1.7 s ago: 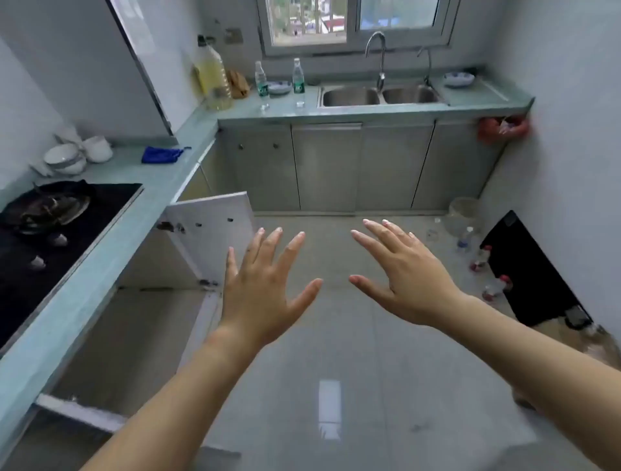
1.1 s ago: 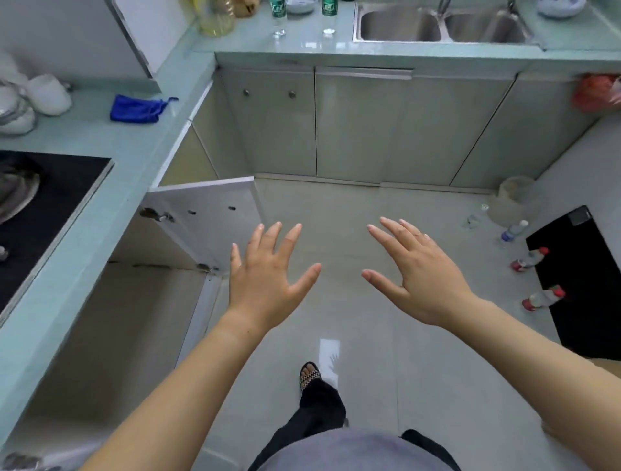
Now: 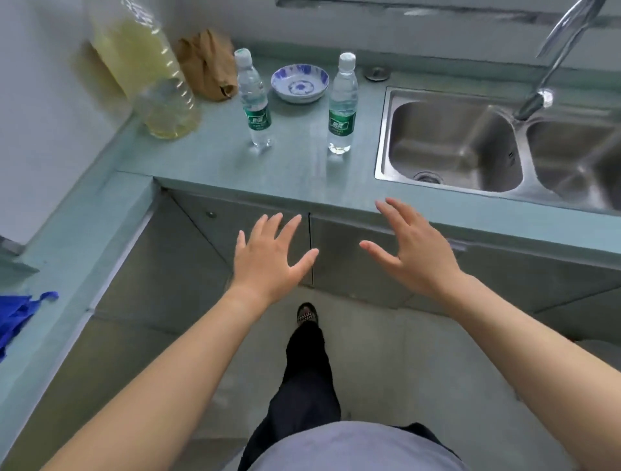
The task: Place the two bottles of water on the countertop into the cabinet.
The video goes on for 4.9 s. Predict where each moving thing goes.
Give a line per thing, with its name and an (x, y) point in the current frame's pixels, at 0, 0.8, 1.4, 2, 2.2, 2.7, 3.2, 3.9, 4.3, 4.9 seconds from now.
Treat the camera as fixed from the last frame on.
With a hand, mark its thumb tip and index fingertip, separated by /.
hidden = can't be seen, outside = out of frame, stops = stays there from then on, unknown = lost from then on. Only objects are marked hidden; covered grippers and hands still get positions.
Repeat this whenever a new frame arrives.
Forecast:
green-label water bottle: (343, 107) (345, 112) (343, 120) (317, 147) (318, 144) (347, 135) (352, 159) (380, 216) (360, 346) outside
green-label water bottle: (254, 102) (254, 102) (254, 102) (254, 102) (254, 102) (284, 94) (282, 168) (331, 284) (342, 459) outside
left hand: (313, 249)/(296, 213) (314, 155)/(313, 142) (313, 158)/(312, 145) (269, 149)/(263, 147) (247, 118)/(229, 108) (293, 83)/(274, 59) (297, 145)/(276, 126) (336, 250)/(293, 250) (335, 428)/(281, 460) outside
right hand: (363, 240)/(377, 198) (328, 121)/(358, 99) (332, 115)/(354, 88) (304, 138)/(314, 110) (304, 134)/(316, 108) (335, 122)/(352, 94) (338, 146)/(349, 120) (366, 213)/(347, 184) (345, 361)/(306, 330) outside

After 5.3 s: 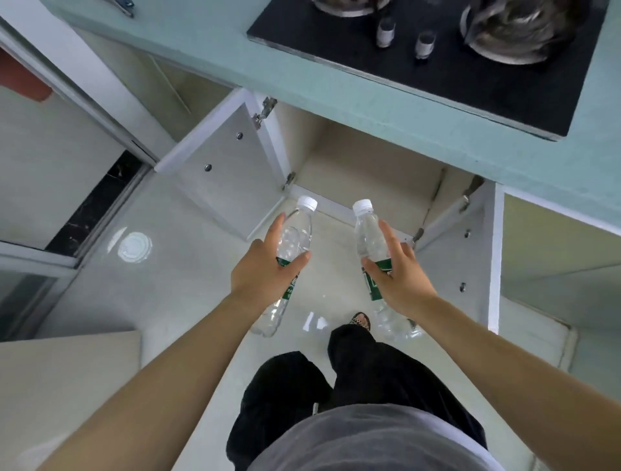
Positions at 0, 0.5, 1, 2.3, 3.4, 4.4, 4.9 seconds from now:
green-label water bottle: (378, 270) (341, 192) (347, 205) (356, 199) (357, 200) (360, 171) (360, 171)
green-label water bottle: (286, 264) (278, 185) (312, 191) (343, 158) stops
left hand: (307, 249)/(284, 211) (293, 169)/(282, 143) (322, 183)/(315, 167) (347, 165)/(342, 146) (334, 193)/(335, 183) (334, 193)/(334, 183) (332, 202)/(334, 188)
right hand: (363, 256)/(380, 217) (328, 188)/(338, 160) (340, 199)/(347, 182) (353, 200)/(359, 187) (352, 199)/(362, 187) (352, 177)/(368, 167) (349, 209)/(359, 197)

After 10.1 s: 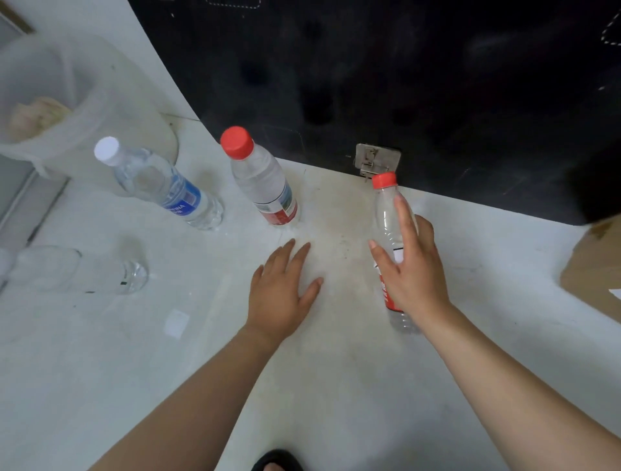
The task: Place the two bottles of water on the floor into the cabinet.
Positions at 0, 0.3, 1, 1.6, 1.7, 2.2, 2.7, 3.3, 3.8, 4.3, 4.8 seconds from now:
red-capped water bottle: (395, 253) (396, 252) (412, 269) (497, 285) hidden hidden hidden hidden hidden hidden hidden
red-capped water bottle: (264, 181) (263, 182) (304, 267) (153, 368) hidden hidden hidden hidden hidden hidden hidden
left hand: (320, 275)/(304, 242) (278, 200)/(231, 167) (324, 234)/(287, 199) (209, 246)/(145, 163) unknown
right hand: (374, 242)/(402, 192) (375, 237)/(401, 189) (393, 254)/(426, 208) (448, 182)/(521, 14) unknown

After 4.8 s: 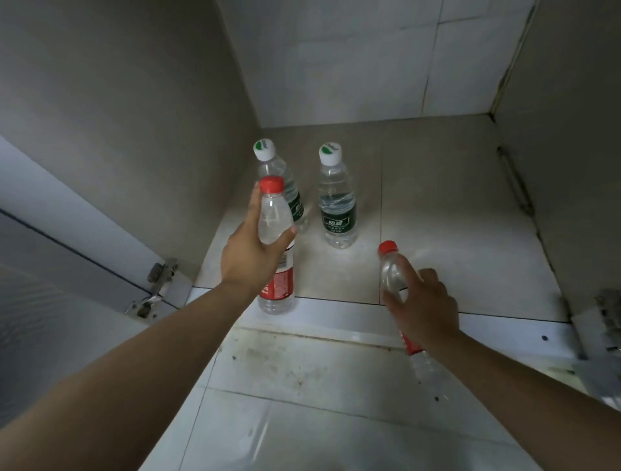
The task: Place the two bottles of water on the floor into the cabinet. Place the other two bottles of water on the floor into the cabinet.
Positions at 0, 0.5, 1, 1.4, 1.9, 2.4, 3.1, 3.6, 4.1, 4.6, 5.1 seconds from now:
red-capped water bottle: (406, 311) (404, 308) (403, 306) (408, 301) (366, 214) (370, 211) (370, 211) hidden hidden hidden hidden
red-capped water bottle: (276, 246) (291, 220) (291, 218) (291, 218) (291, 218) (291, 218) (291, 218) hidden hidden hidden hidden
left hand: (295, 225)/(256, 178) (311, 218)/(280, 177) (303, 270)/(276, 240) (305, 293)/(289, 269) (309, 295)/(299, 277) (311, 299)/(300, 272) unknown
right hand: (384, 287)/(399, 256) (383, 286)/(394, 257) (381, 286)/(393, 255) (383, 281)/(403, 242) (354, 225)/(379, 180) (361, 245)/(387, 205) unknown

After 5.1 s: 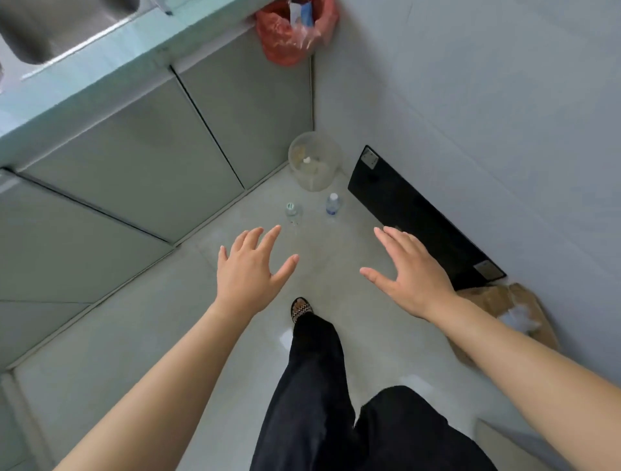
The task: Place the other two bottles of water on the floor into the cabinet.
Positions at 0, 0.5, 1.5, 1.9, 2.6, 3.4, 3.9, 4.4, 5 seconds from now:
blue-label water bottle: (333, 204) (333, 204) (338, 214) (335, 220) (329, 235) (333, 237) (389, 215) (271, 428) outside
clear unlabelled water bottle: (293, 213) (293, 213) (293, 213) (293, 213) (293, 209) (300, 236) (319, 250) outside outside
left hand: (295, 256)/(276, 227) (319, 220)/(309, 213) (322, 236)/(318, 225) (321, 234)/(317, 223) (300, 213)/(284, 203) (306, 225)/(291, 217) (322, 221)/(279, 214) outside unknown
right hand: (363, 266)/(377, 225) (330, 211)/(343, 194) (333, 218)/(346, 205) (334, 219)/(342, 208) (324, 229)/(331, 216) (326, 228)/(331, 213) (369, 202)/(365, 166) (219, 454)/(163, 394) outside

